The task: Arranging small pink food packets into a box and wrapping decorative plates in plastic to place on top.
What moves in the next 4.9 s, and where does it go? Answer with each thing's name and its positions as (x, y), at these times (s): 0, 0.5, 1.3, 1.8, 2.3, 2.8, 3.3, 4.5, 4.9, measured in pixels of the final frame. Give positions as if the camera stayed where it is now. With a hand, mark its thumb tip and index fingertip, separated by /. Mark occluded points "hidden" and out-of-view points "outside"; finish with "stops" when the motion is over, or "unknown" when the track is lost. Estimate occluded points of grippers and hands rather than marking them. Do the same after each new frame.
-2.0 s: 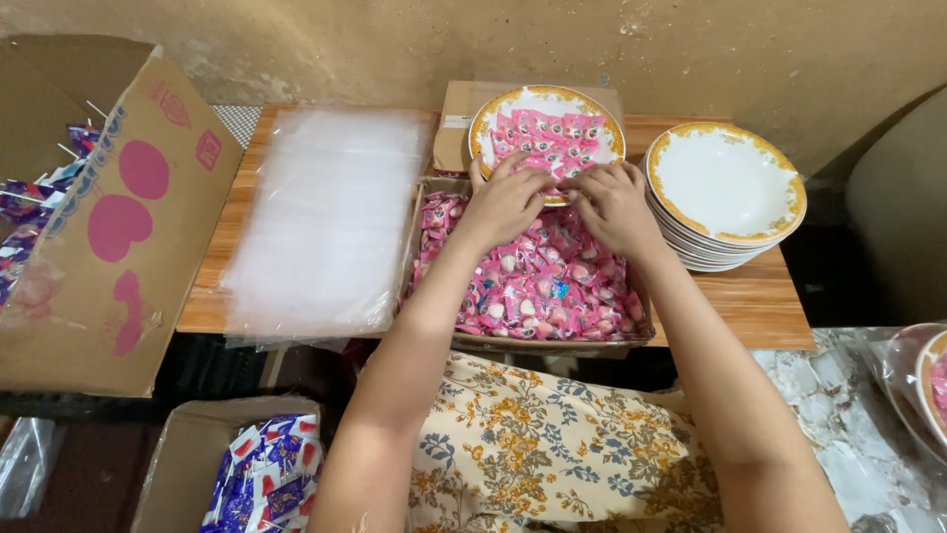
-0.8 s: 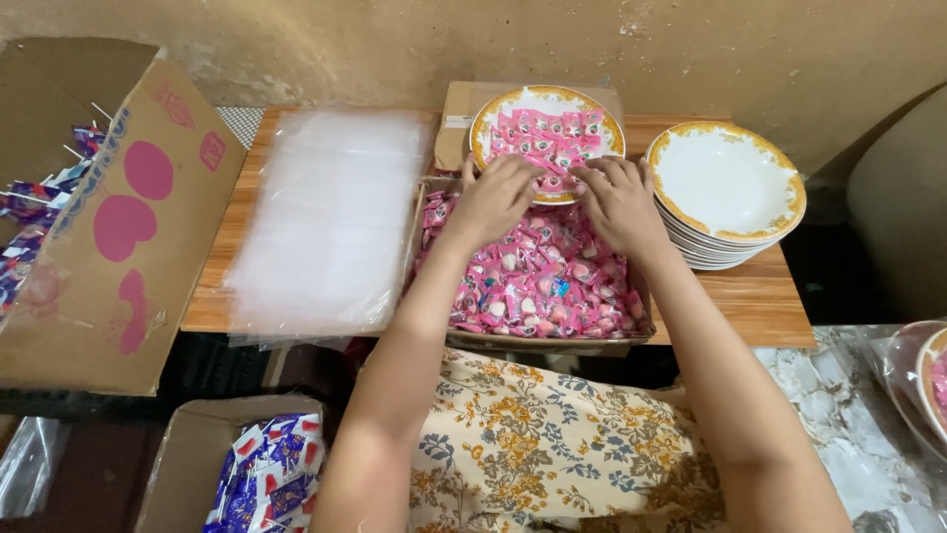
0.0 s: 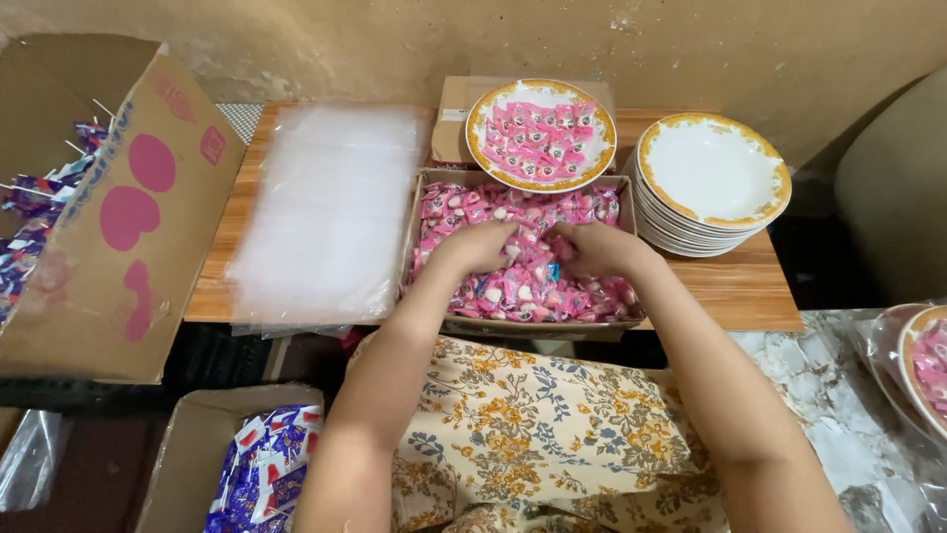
small pink candy packet: hidden hidden hidden (545, 191) (502, 159) (504, 162) (531, 172) hidden hidden
small pink candy packet: hidden (571, 216) (607, 189) (606, 171) (602, 160) (582, 155) (556, 167) hidden hidden
left hand: (505, 263)/(514, 233) (501, 229)/(507, 235) (544, 256)/(554, 249) (539, 203)/(544, 190) (507, 169)/(500, 163) (500, 168)/(509, 160) (524, 171)/(531, 169) (456, 216)/(462, 204) (468, 226)/(472, 209)
right hand: (567, 271)/(553, 243) (572, 227)/(570, 222) (608, 200)/(606, 182) (616, 186)/(618, 179) (605, 168)/(606, 150) (608, 157)/(578, 151) (554, 171)/(562, 134) (607, 145)/(598, 122) (606, 181)/(604, 169)

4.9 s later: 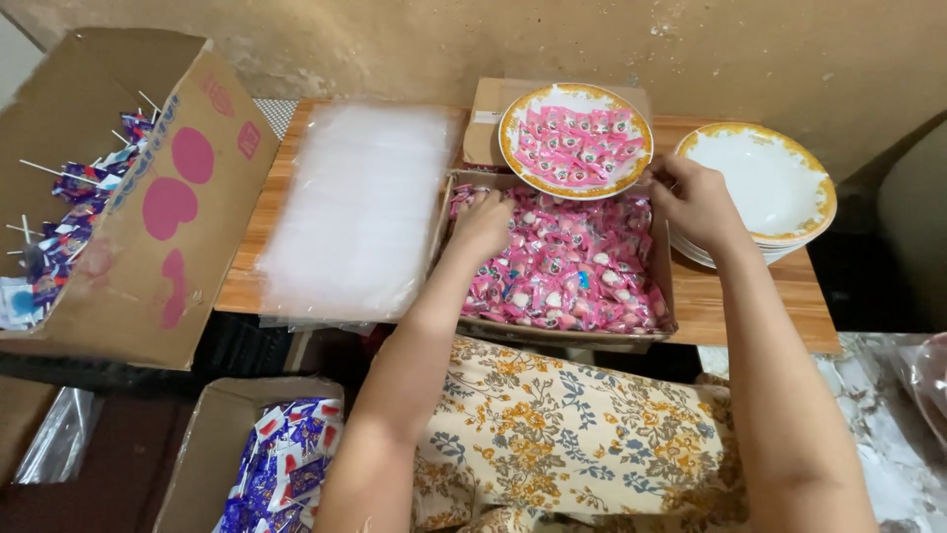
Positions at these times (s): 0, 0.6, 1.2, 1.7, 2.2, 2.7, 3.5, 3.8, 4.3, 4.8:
small pink candy packet: hidden hidden (517, 224) (509, 176) (521, 163) (520, 168) (526, 148) (544, 143) hidden hidden
small pink candy packet: hidden hidden (612, 235) (622, 214) (622, 193) (629, 190) (631, 174) (631, 154) hidden hidden
left hand: (502, 230)/(507, 213) (505, 243)/(514, 229) (515, 238)/(515, 236) (509, 186)/(518, 172) (514, 167)/(519, 159) (527, 168)/(518, 146) (516, 155)/(526, 143) (538, 152)/(547, 138) (547, 167)/(553, 148) (522, 169)/(525, 149)
right hand: (650, 192)/(648, 181) (610, 284)/(596, 259) (622, 245)/(615, 235) (625, 231)/(614, 229) (630, 209)/(634, 189) (639, 199)/(633, 188) (640, 186)/(632, 173) (637, 160)/(631, 145) (622, 167)/(624, 149) (625, 175)/(624, 146)

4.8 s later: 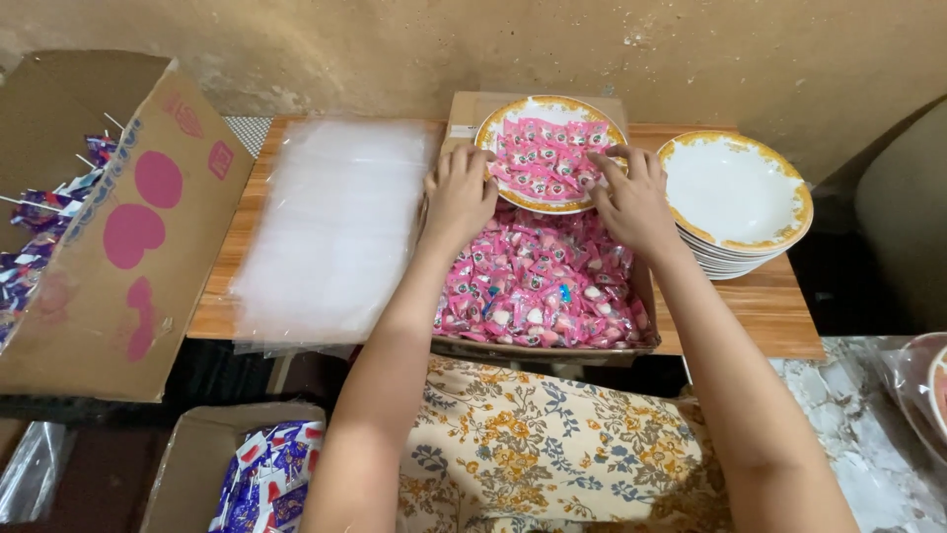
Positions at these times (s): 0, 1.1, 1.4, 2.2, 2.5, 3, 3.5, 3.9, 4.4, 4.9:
small pink candy packet: hidden hidden (499, 240) (513, 264) (511, 240) (506, 197) (514, 181) (512, 173) (519, 182) hidden
small pink candy packet: hidden hidden hidden (579, 246) (588, 243) (594, 234) (578, 223) (566, 208) (569, 193) (556, 172)
left hand: (491, 183)/(493, 163) (504, 265)/(504, 252) (507, 258)/(508, 243) (511, 282)/(512, 266) (511, 262)/(511, 255) (509, 219)/(512, 202) (507, 193)/(513, 178) (499, 190)/(509, 169) (505, 188)/(510, 179) (506, 162)/(512, 159)
right hand: (592, 185)/(590, 157) (565, 289)/(557, 275) (565, 276)/(558, 263) (578, 264)/(575, 243) (580, 265)/(574, 215) (591, 240)/(584, 228) (580, 243)/(589, 202) (575, 221)/(576, 207) (572, 200)/(568, 182) (574, 191)/(553, 167)

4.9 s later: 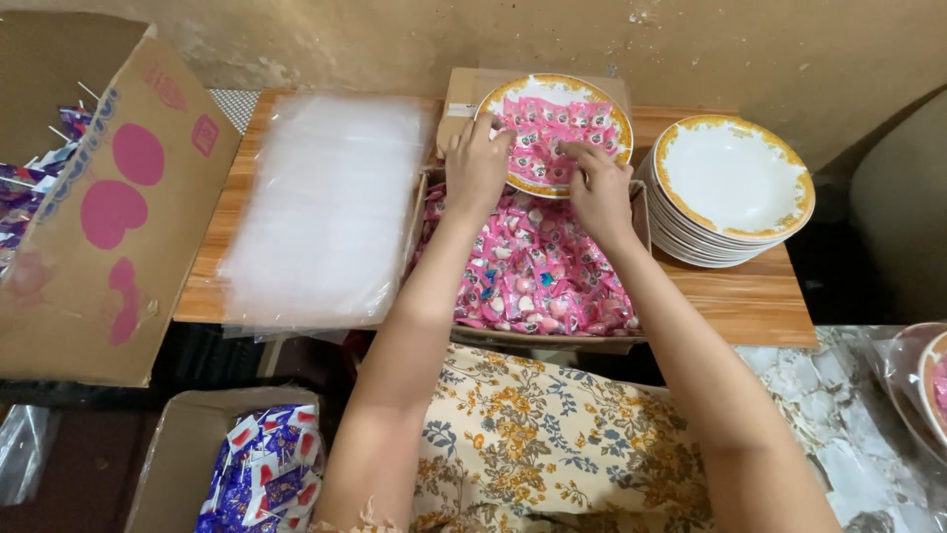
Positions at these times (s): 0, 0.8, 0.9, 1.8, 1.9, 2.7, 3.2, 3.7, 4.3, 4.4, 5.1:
small pink candy packet: hidden hidden hidden hidden hidden (482, 190) (502, 191) (518, 182) (519, 170) (526, 175) hidden
small pink candy packet: hidden hidden hidden hidden hidden (574, 226) (575, 201) (588, 190) (560, 178) (550, 180) hidden
left hand: (508, 143)/(514, 140) (502, 151)/(514, 128) (492, 155)/(511, 137) (474, 248)/(486, 220) (474, 253)/(484, 233) (489, 208)/(498, 190) (505, 187)/(506, 177) (510, 187)/(519, 181) (510, 173)/(520, 166) (517, 177)/(524, 170) (474, 181)/(474, 173)
right hand: (578, 175)/(558, 149) (569, 177)/(557, 146) (569, 178)/(557, 145) (585, 274)/(569, 249) (567, 281)/(556, 245) (575, 241)/(580, 227) (576, 209)/(572, 199) (593, 199)/(588, 187) (571, 187)/(562, 172) (562, 189)/(551, 174) (579, 192)/(574, 172)

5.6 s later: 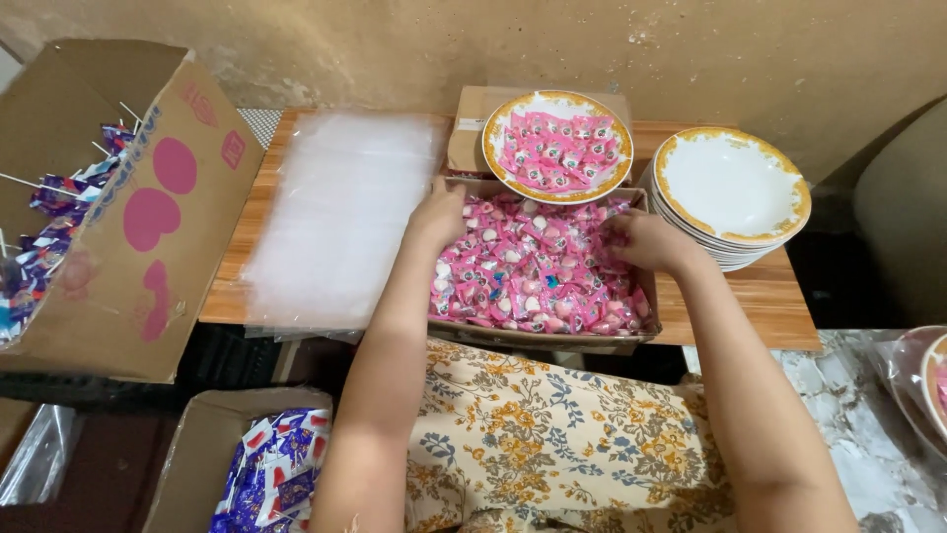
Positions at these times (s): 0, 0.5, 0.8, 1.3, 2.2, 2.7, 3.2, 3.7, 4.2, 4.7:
small pink candy packet: hidden hidden hidden (510, 217) (484, 204) (474, 164) (504, 163) (520, 163) (516, 173) (513, 170)
small pink candy packet: hidden hidden hidden hidden (600, 232) (601, 212) (600, 193) (602, 193) (603, 190) (606, 183)
left hand: (455, 224)/(461, 194) (469, 234)/(478, 211) (485, 238)/(499, 219) (498, 235)/(521, 217) (489, 221)/(494, 198) (475, 166)/(454, 130) (509, 173)/(503, 149) (515, 171)/(523, 166) (515, 183)/(520, 174) (504, 176)/(515, 168)
right hand: (612, 255)/(609, 234) (593, 275)/(579, 245) (591, 262)/(584, 249) (595, 260)/(599, 248) (596, 253)/(598, 231) (589, 230)/(600, 196) (592, 212)/(610, 183) (599, 207)/(607, 180) (601, 204)/(607, 177) (610, 190)/(612, 181)

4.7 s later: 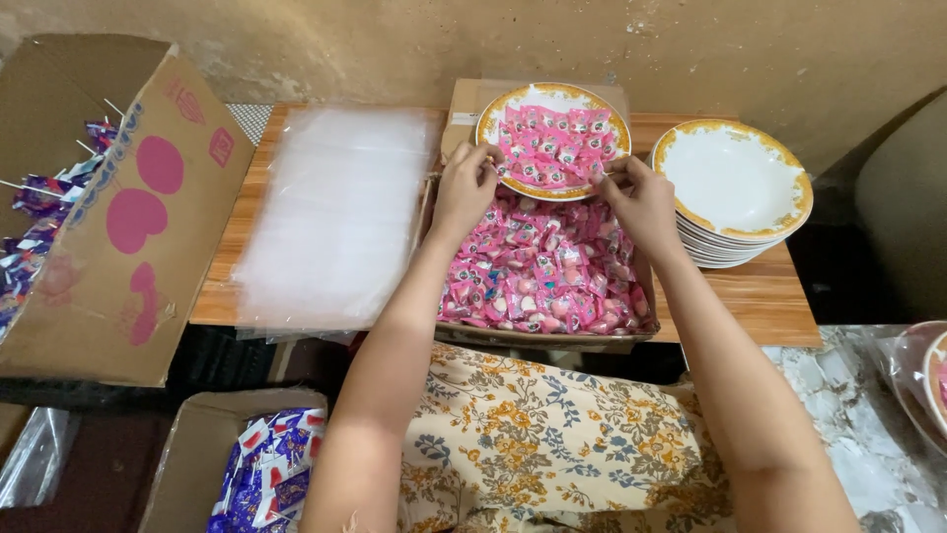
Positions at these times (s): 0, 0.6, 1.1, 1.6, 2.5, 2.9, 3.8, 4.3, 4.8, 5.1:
small pink candy packet: (596, 176) (574, 177) hidden hidden hidden hidden hidden hidden hidden hidden
small pink candy packet: hidden hidden hidden hidden (508, 181) (494, 169) (464, 149) (486, 154) (498, 149) (507, 126)
small pink candy packet: hidden hidden hidden hidden (588, 211) (579, 202) (599, 178) (585, 180) (590, 150) (583, 127)
left hand: (493, 170)/(503, 163) (537, 180)/(538, 174) (497, 183)/(495, 186) (504, 282)/(511, 262) (509, 194)/(516, 175) (498, 188)/(510, 160) (466, 155)/(460, 141) (497, 162)/(491, 149) (504, 165)/(501, 143) (510, 139)/(508, 129)
right hand: (601, 183)/(603, 173) (577, 179)/(574, 173) (587, 206)/(591, 199) (575, 282)/(570, 258) (591, 225)/(585, 196) (577, 227)/(581, 190) (598, 190)/(592, 154) (584, 186)/(587, 168) (586, 161)/(586, 140) (584, 136)/(580, 123)

